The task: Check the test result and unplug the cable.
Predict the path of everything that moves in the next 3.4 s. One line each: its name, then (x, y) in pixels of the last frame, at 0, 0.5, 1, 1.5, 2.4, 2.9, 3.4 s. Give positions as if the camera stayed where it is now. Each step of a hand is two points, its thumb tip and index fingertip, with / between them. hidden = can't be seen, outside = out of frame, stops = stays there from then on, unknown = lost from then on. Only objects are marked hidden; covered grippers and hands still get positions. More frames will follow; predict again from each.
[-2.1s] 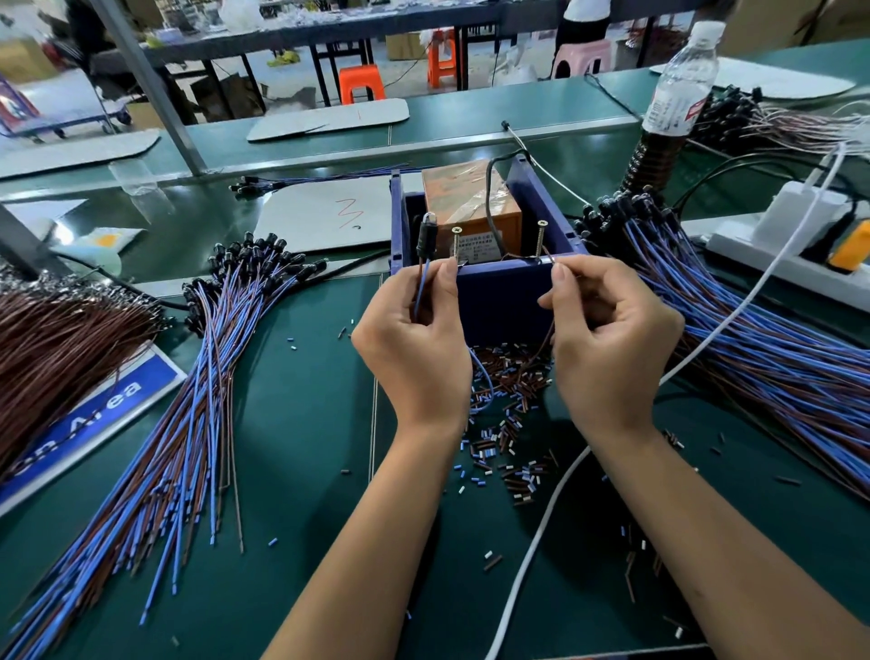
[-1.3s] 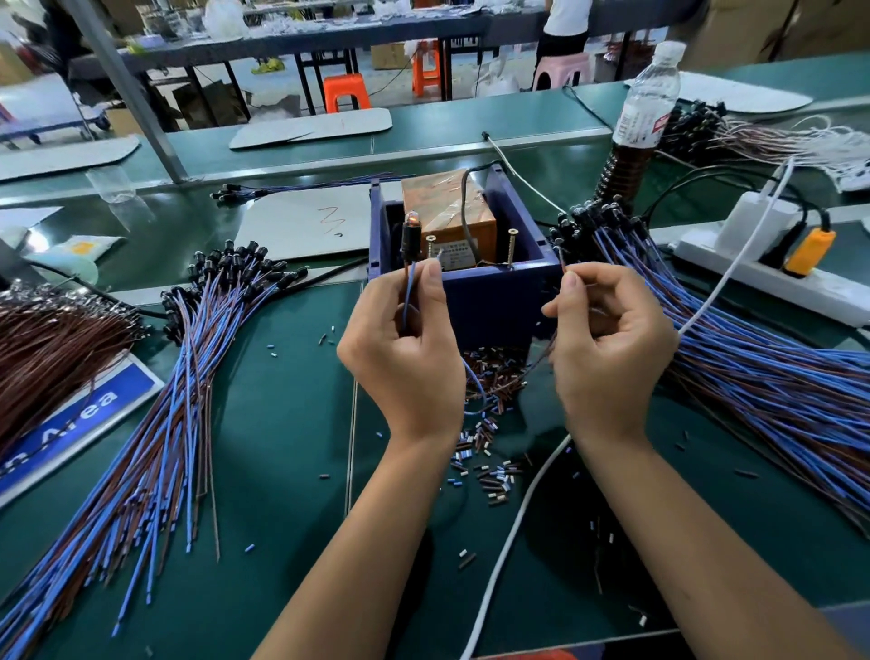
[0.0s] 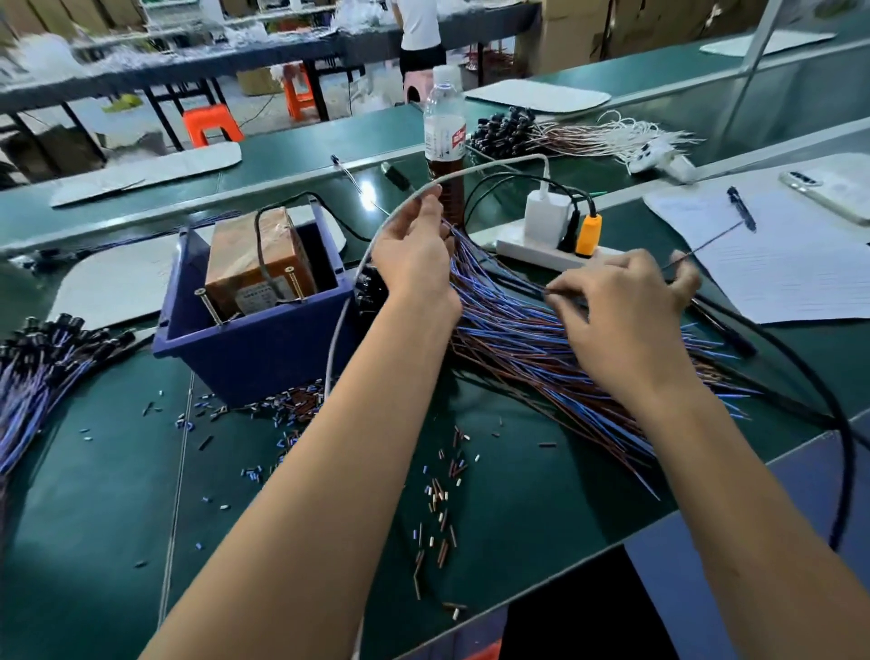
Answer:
left hand: (437, 206)/(439, 203) (445, 263)/(430, 283) (445, 284)/(447, 322) (179, 311)/(192, 359) outside outside outside
right hand: (550, 291)/(545, 289) (565, 263)/(579, 243) (447, 343)/(478, 276) (230, 297)/(220, 293) (54, 533)/(74, 482) (46, 535)/(68, 488) (71, 460)/(56, 446)

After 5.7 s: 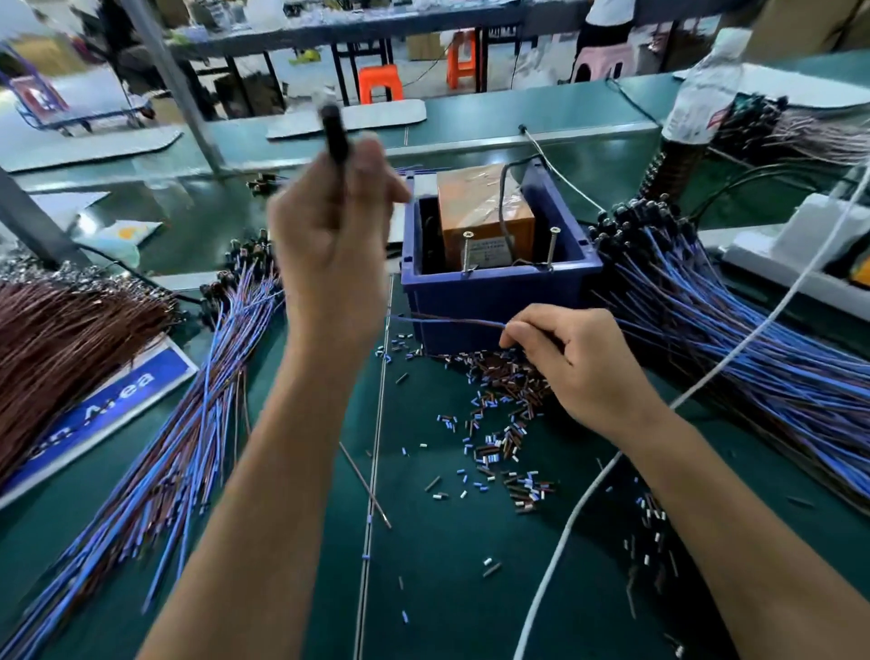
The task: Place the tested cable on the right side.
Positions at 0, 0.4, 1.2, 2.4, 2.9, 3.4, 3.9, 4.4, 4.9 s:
blue and brown cable with black lamp socket: hidden (505, 318) (497, 323) (488, 304) (517, 376) (522, 384) (526, 382) outside (827, 309)

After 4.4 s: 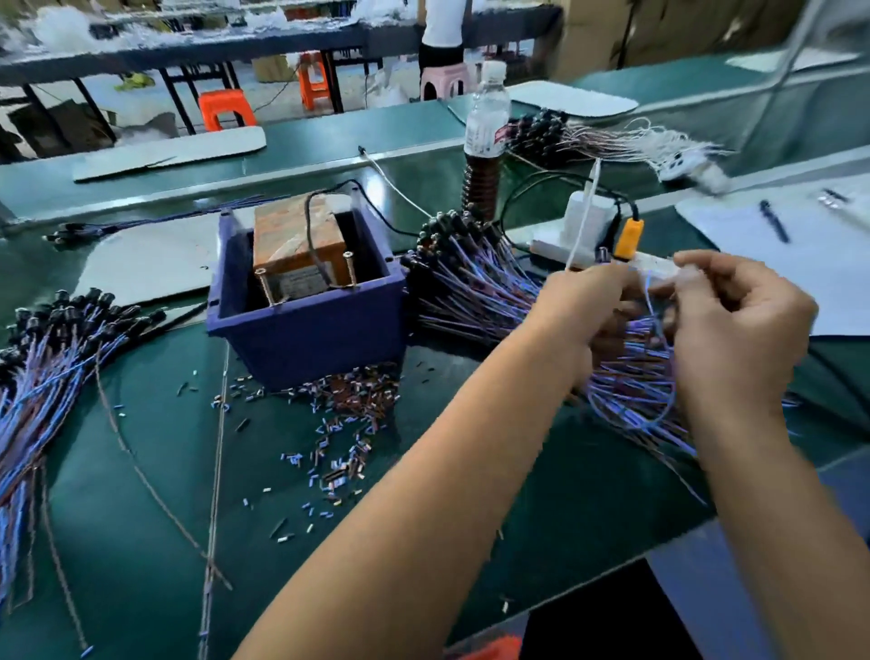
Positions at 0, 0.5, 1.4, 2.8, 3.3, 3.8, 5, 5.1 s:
blue and brown cable with black lamp socket: (666, 388) (583, 285) hidden hidden hidden hidden hidden hidden
blue and brown cable with black lamp socket: hidden hidden hidden outside (55, 281) (256, 383) (271, 348) (271, 349)
left hand: (628, 298)/(627, 298) (539, 238)/(547, 225) (466, 271)/(443, 321) outside/(4, 318) unknown
right hand: (691, 272)/(671, 265) (598, 290)/(603, 259) (540, 286)/(531, 280) (80, 432)/(142, 443) (87, 310)/(55, 337) (360, 339)/(355, 358) (369, 330)/(382, 345) (351, 346)/(352, 335)

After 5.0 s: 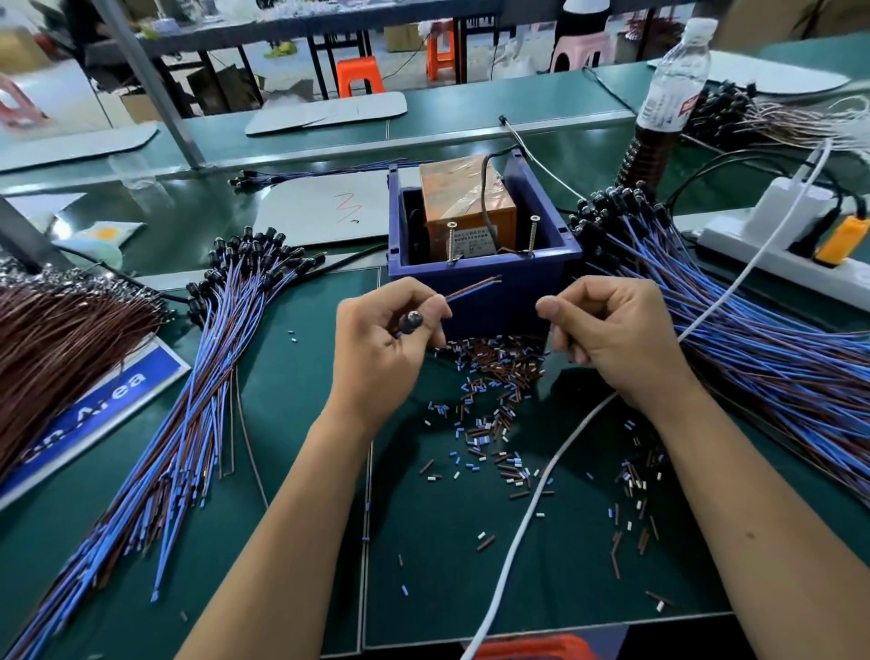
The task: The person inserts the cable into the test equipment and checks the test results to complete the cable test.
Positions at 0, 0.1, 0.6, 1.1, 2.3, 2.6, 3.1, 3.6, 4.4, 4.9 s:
blue and brown cable with black lamp socket: (442, 301) (445, 302) (477, 340) (476, 369) (481, 372) (564, 372) outside (721, 268) hidden hidden
left hand: (435, 300)/(443, 322) (446, 295)/(453, 317) (476, 308)/(486, 331) (417, 286)/(421, 266) (413, 295)/(429, 264) (521, 241)/(549, 222) (834, 304)/outside (690, 217)/(683, 200) (667, 256)/(689, 252) (314, 328)/(329, 320)
right hand: (541, 298)/(545, 317) (522, 311)/(519, 301) (502, 301)/(493, 313) (548, 274)/(552, 272) (566, 258)/(552, 272) (639, 250)/(620, 264) outside (757, 278)/(780, 232) (773, 289)/(780, 300) (371, 369)/(366, 374)

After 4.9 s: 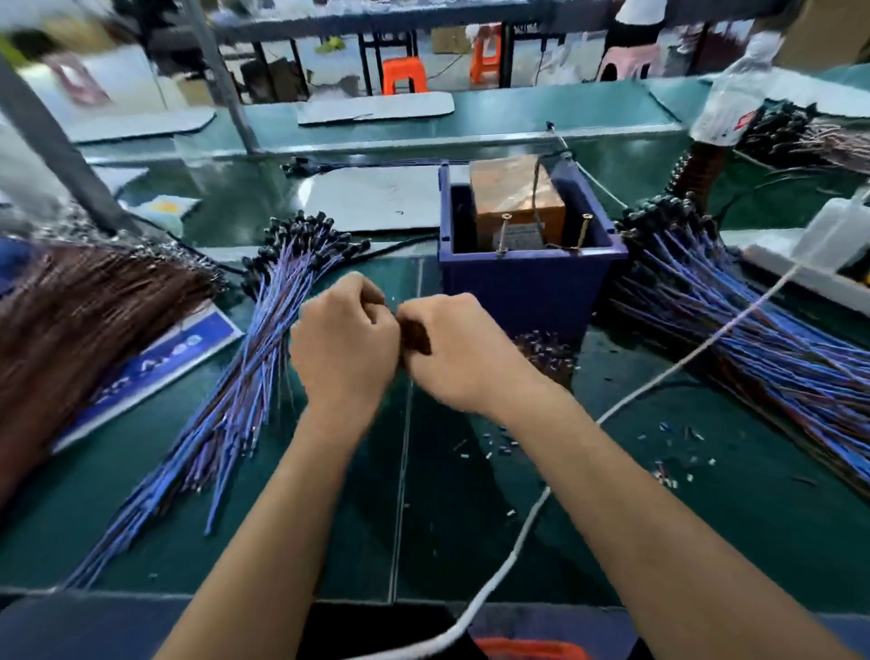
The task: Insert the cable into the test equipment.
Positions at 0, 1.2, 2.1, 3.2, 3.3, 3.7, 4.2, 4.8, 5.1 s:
blue and brown cable with black lamp socket: hidden (264, 313) (498, 297) (530, 310) (529, 306) (520, 301) (522, 300) (514, 321) (525, 317)
left hand: (365, 304)/(378, 299) (315, 233)/(309, 239) (476, 160)/(472, 204) (531, 308)/(534, 316) (530, 307)/(532, 319) (521, 299)/(521, 312) (523, 302)/(529, 314) (514, 283)/(523, 295) (477, 261)/(480, 246)
right hand: (414, 348)/(411, 350) (325, 351)/(351, 339) (555, 301)/(549, 321) (572, 300)/(572, 316) (577, 294)/(578, 316) (570, 292)/(566, 304) (572, 292)/(570, 294) (564, 287)/(550, 287) (595, 269)/(599, 270)

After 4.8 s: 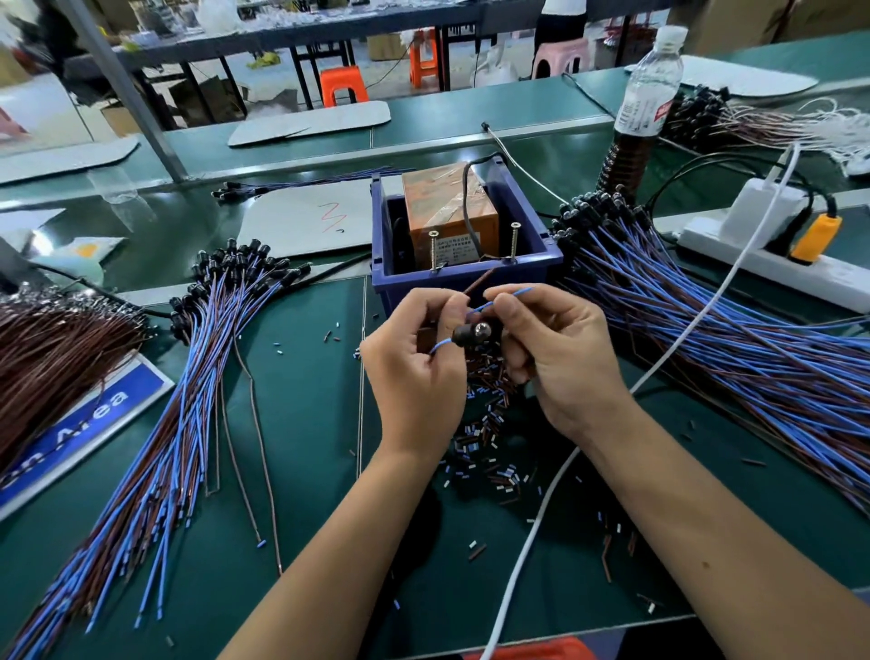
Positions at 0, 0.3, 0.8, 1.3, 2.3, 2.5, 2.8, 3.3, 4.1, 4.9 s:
blue and brown cable with black lamp socket: (455, 340) (466, 336) (473, 354) (473, 353) (475, 346) (531, 347) (820, 374) (795, 284) hidden hidden
left hand: (450, 301)/(462, 313) (407, 285)/(409, 268) (409, 299)/(418, 271) (406, 299)/(419, 272) (398, 297)/(414, 272) (473, 265)/(496, 255) (794, 278)/(834, 297) (766, 223)/(798, 228) (654, 256)/(628, 281) (252, 338)/(228, 329)
right hand: (501, 301)/(488, 302) (531, 278)/(535, 277) (541, 264)/(530, 270) (545, 263)/(534, 269) (546, 266)/(536, 255) (594, 262)/(590, 249) outside (822, 295)/(840, 257) (758, 316)/(763, 317) (292, 397)/(284, 364)

